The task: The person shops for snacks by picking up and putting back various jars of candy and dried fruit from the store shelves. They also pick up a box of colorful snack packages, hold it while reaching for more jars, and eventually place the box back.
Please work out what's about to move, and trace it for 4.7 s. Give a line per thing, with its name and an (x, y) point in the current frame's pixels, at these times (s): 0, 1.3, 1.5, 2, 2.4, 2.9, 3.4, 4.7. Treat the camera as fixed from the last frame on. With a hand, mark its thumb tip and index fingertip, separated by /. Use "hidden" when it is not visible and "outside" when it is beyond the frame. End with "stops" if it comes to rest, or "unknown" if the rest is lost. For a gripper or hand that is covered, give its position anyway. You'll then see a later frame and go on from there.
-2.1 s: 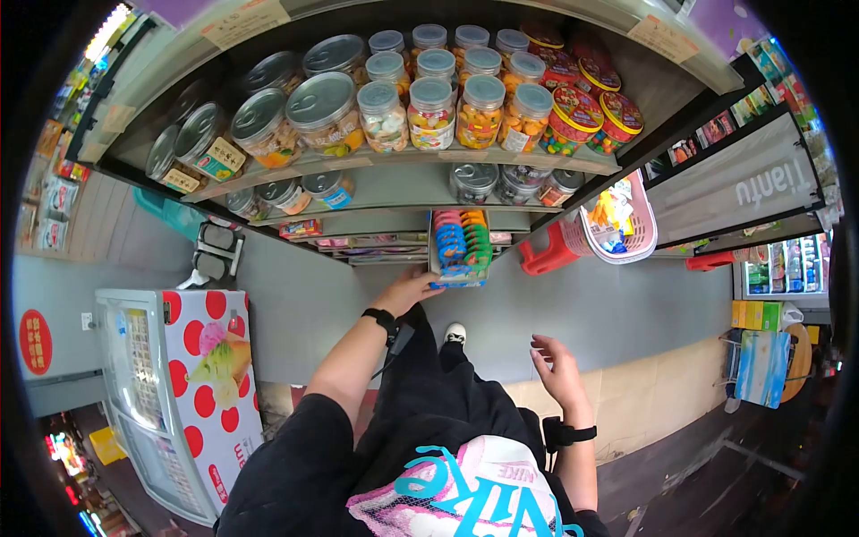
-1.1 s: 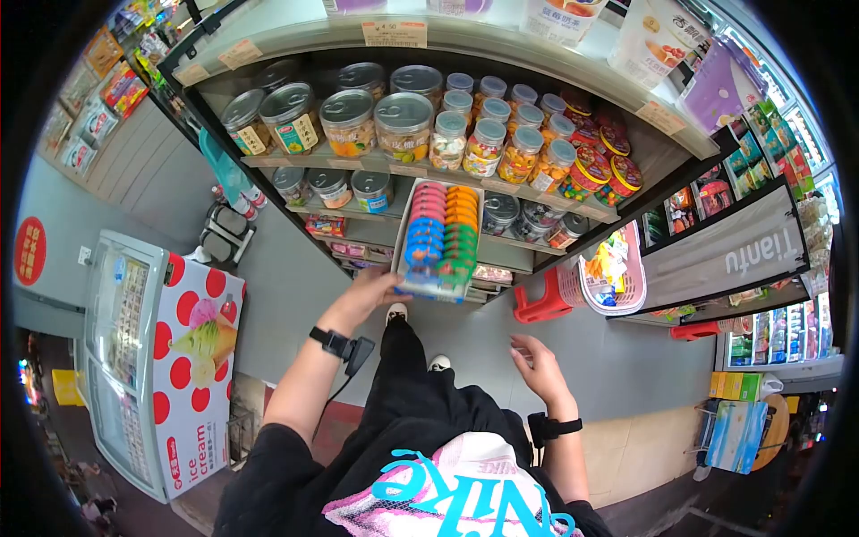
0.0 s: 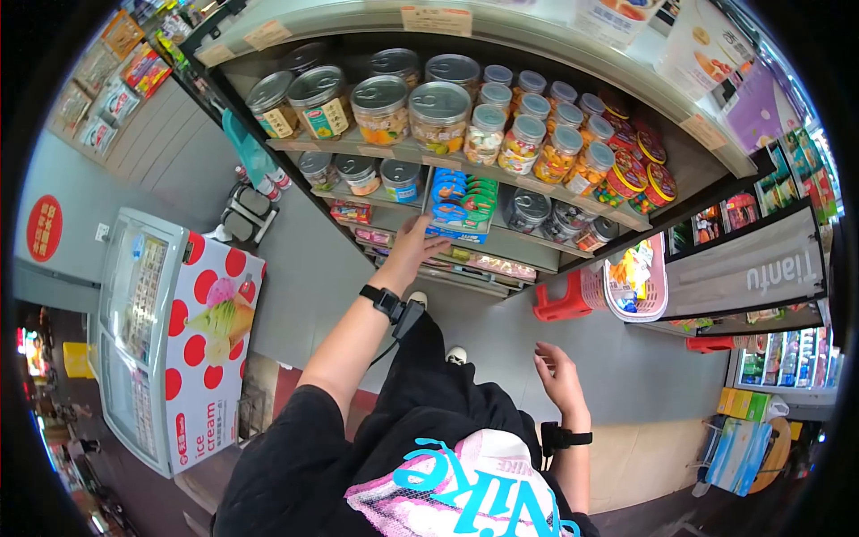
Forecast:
box of colorful snack packages: (462, 205) (495, 289) (512, 291) (569, 308) (585, 328) (579, 339) (568, 339) (547, 325)
silver-lidded jar of dark dried fruit: (526, 211) (526, 211) (526, 211) (526, 211) (532, 210) (513, 200) (439, 183) (440, 189)
stacked clear tubs of dark dried fruit: (565, 223) (565, 223) (565, 223) (565, 223) (565, 223) (565, 223) (565, 223) (501, 193)
left hand: (427, 213)/(432, 217) (449, 329)/(457, 317) (466, 329)/(467, 320) (510, 323)/(508, 306) (525, 229)/(512, 186) (523, 220)/(507, 183) (489, 220)/(483, 175) (509, 213)/(476, 171)
right hand: (537, 359)/(540, 345) (507, 359)/(522, 305) (512, 358)/(532, 305) (562, 370)/(572, 330) (574, 384)/(582, 351) (567, 393)/(574, 363) (559, 391)/(569, 358) (549, 379)/(552, 354)

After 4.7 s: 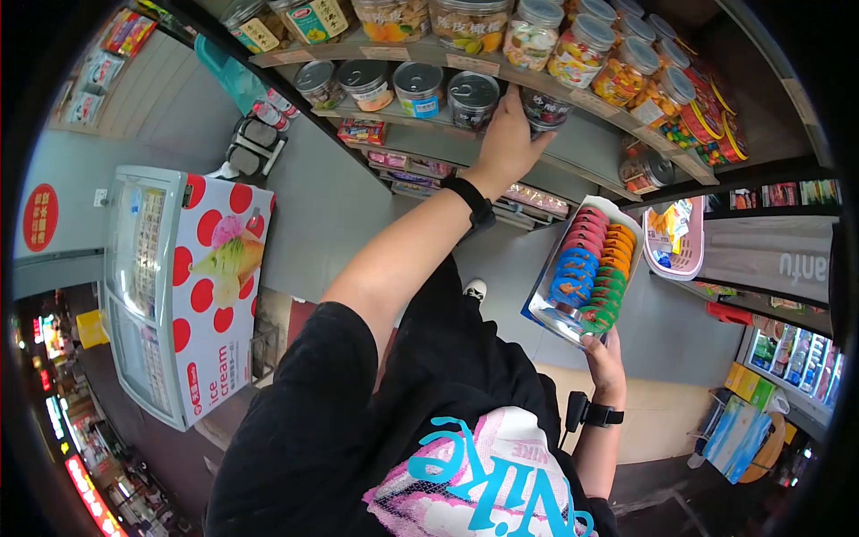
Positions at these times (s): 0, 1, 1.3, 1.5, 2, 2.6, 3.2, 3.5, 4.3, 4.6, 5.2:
box of colorful snack packages: (587, 273) (562, 266) (568, 271) (579, 274) (605, 293) (614, 287) (613, 287) (616, 288) (616, 290) (618, 276) (626, 216)
left hand: (552, 137)/(513, 83) (523, 195)/(533, 156) (530, 198)/(537, 158) (544, 199)/(555, 161) (633, 199)/(645, 146) (636, 196)/(634, 173) (660, 188)/(645, 181) (650, 187)/(638, 177) (648, 172)/(628, 165) (615, 158)/(594, 144) (592, 165)/(613, 144)
right hand: (585, 337)/(588, 307) (567, 334)/(575, 303) (573, 339)/(580, 310) (581, 340)/(587, 313) (592, 358)/(601, 330) (597, 351)/(605, 320) (595, 351)/(606, 315) (595, 352)/(606, 316) (594, 354)/(610, 311) (598, 342)/(613, 297) (623, 285)/(618, 243)

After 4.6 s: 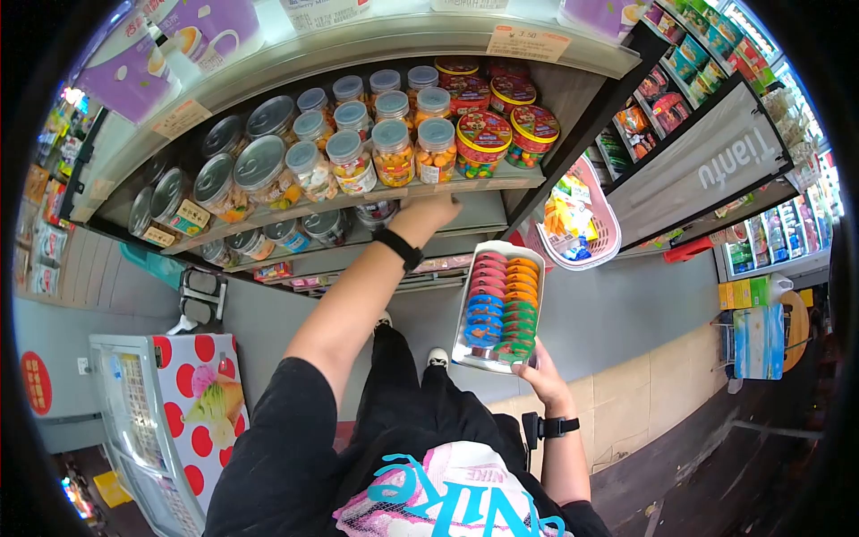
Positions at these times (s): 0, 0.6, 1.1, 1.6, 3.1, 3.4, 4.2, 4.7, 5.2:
box of colorful snack packages: (501, 306) (480, 255) (477, 238) (479, 219) (479, 205) stops
left hand: (462, 204)/(445, 200) (429, 231)/(438, 203) (444, 271)/(431, 252) (452, 242)/(455, 240) (424, 266)/(412, 219) (426, 260)/(414, 214) (462, 211)/(467, 192) (416, 330)/(421, 307) (324, 389)/(322, 380)
right hand: (511, 368)/(516, 322) (505, 312)/(495, 276) (499, 269)/(491, 247) (503, 259)/(512, 241) (514, 296)/(511, 279) (520, 331)/(516, 316) (530, 349)/(525, 336) (528, 348)/(524, 335) (489, 358)/(487, 345)

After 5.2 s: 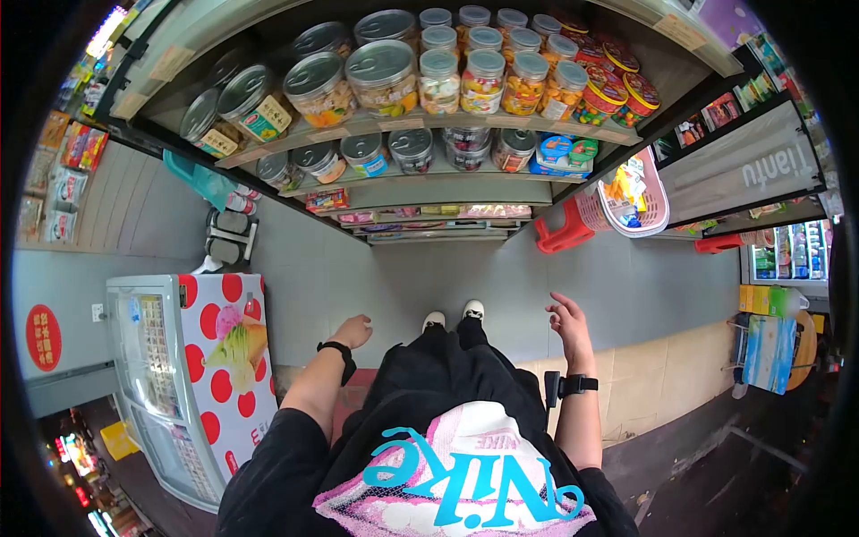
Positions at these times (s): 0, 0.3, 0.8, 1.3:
left hand: (370, 330)/(368, 321) (367, 337)/(366, 329) (344, 250)/(341, 226) (332, 235)/(333, 225)
right hand: (556, 306)/(552, 294) (536, 315)/(533, 301) (535, 333)/(533, 318) (545, 355)/(544, 341)

